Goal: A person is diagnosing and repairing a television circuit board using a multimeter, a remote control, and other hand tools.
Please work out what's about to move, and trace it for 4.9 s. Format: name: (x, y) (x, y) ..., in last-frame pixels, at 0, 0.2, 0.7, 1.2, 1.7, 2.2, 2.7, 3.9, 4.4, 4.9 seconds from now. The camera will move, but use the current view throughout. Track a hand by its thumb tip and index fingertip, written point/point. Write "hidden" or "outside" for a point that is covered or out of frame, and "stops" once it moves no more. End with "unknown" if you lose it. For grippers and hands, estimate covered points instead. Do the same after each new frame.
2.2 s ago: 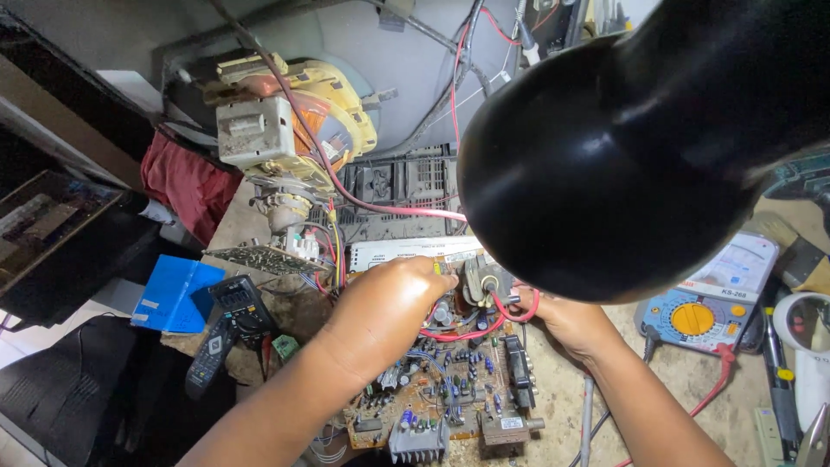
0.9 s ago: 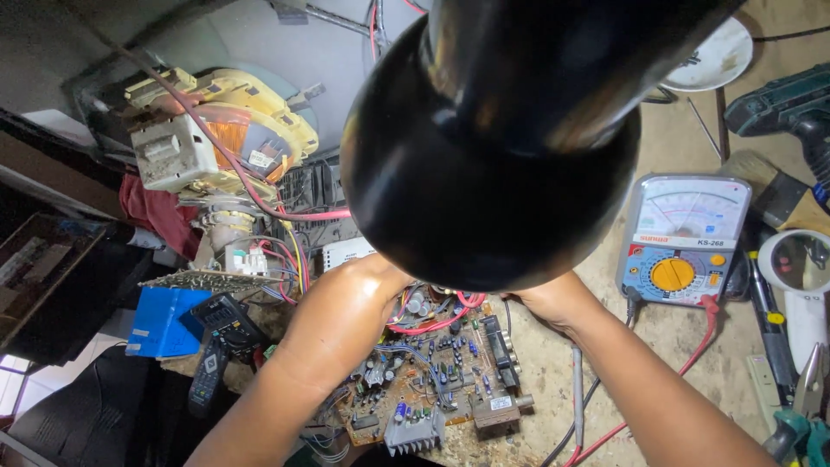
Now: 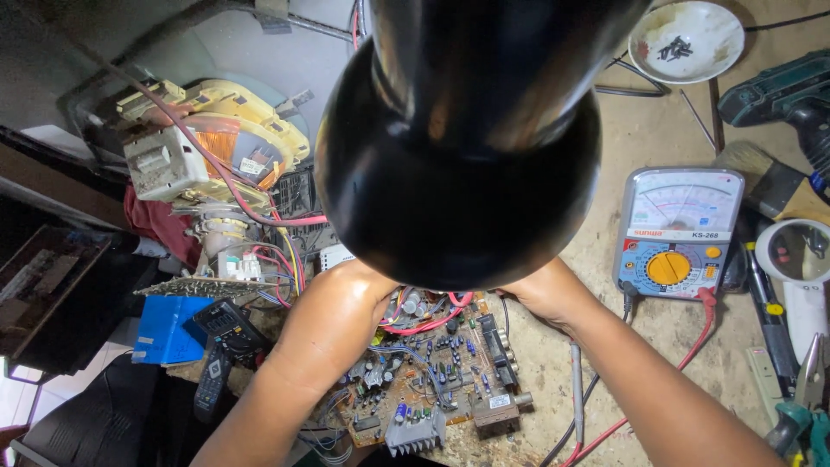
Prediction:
small metal heatsink with transistor: hidden hidden hidden hidden hidden (415, 279) (417, 277) (418, 272) (378, 287) (519, 445)
left hand: (379, 293)/(404, 275) (379, 289)/(406, 275) (367, 301)/(407, 280) (373, 300)/(402, 281) (392, 291)/(399, 280) (398, 287)/(404, 280) (407, 289)/(408, 278) (401, 288)/(406, 277) (362, 290)/(374, 264) (505, 447)/(533, 414)
right hand: (545, 294)/(544, 283) (543, 287)/(543, 276) (537, 270)/(536, 259) (521, 264)/(522, 253) (481, 250)/(484, 234) (485, 282)/(483, 269) (488, 283)/(481, 265) (489, 280)/(482, 261) (503, 259)/(495, 250) (684, 293)/(677, 265)

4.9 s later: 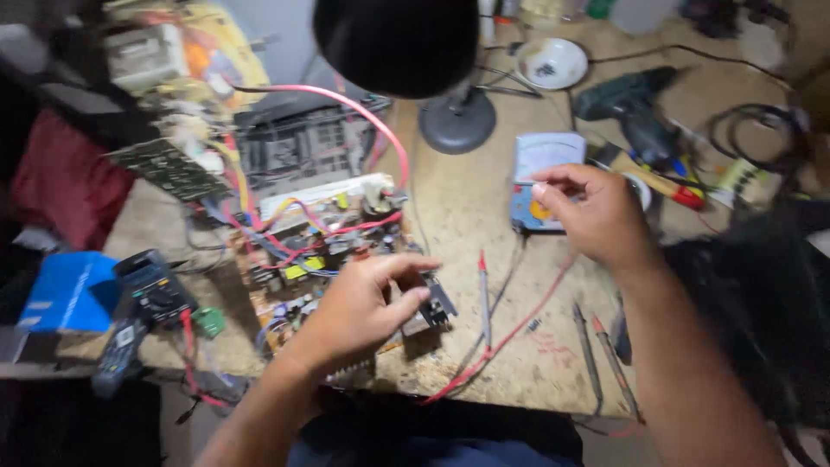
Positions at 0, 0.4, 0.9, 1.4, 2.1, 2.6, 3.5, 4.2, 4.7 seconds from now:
small metal heatsink with transistor: (432, 291) (528, 373) (514, 368) (506, 353) (506, 344) (508, 337) (514, 341) (513, 315) (512, 299)
red and black screwdriver: hidden hidden hidden hidden (613, 182) (672, 267) (553, 306) (541, 302) (535, 266)
left hand: (421, 292)/(442, 267) (517, 365)/(536, 359) (512, 356)/(520, 347) (497, 343)/(509, 327) (504, 372)/(501, 320) (489, 354)/(494, 320) (511, 341)/(517, 329) (503, 339)/(492, 311) (511, 314)/(493, 284)
right hand: (541, 194)/(535, 176) (704, 277)/(705, 257) (625, 239)/(626, 221) (607, 208)/(598, 201) (612, 204)/(633, 196) (652, 274)/(684, 235) (536, 336)/(547, 290) (528, 324)/(514, 335) (542, 244)/(537, 276)

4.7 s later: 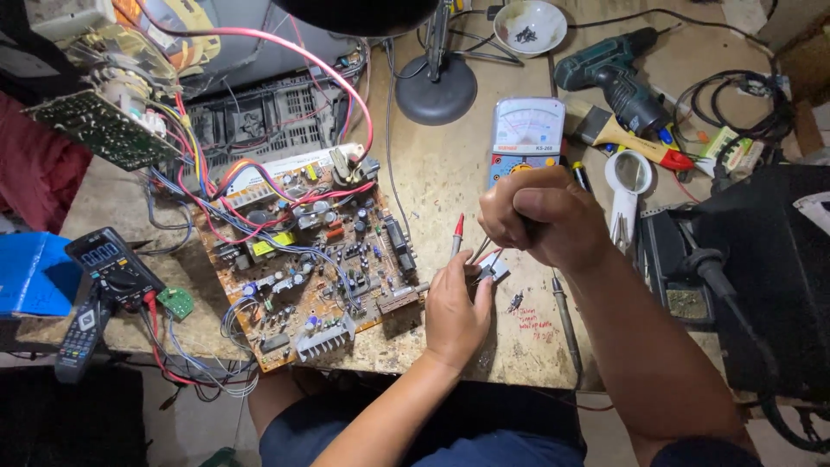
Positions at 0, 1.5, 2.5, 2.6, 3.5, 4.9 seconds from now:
small metal heatsink with transistor: (493, 269) (489, 279) (458, 311) (447, 318) (268, 154) hidden
red and black screwdriver: (516, 233) (604, 228) (585, 245) stops
left hand: (492, 284)/(473, 254) (498, 292)/(469, 253) (458, 337)/(409, 328) (451, 353)/(406, 340) (260, 174)/(260, 160) (282, 167)/(338, 137)
right hand: (519, 200)/(515, 236) (582, 242)/(555, 249) (477, 304)/(473, 286) (466, 314)/(461, 300) (421, 182)/(419, 176) (355, 164)/(360, 167)

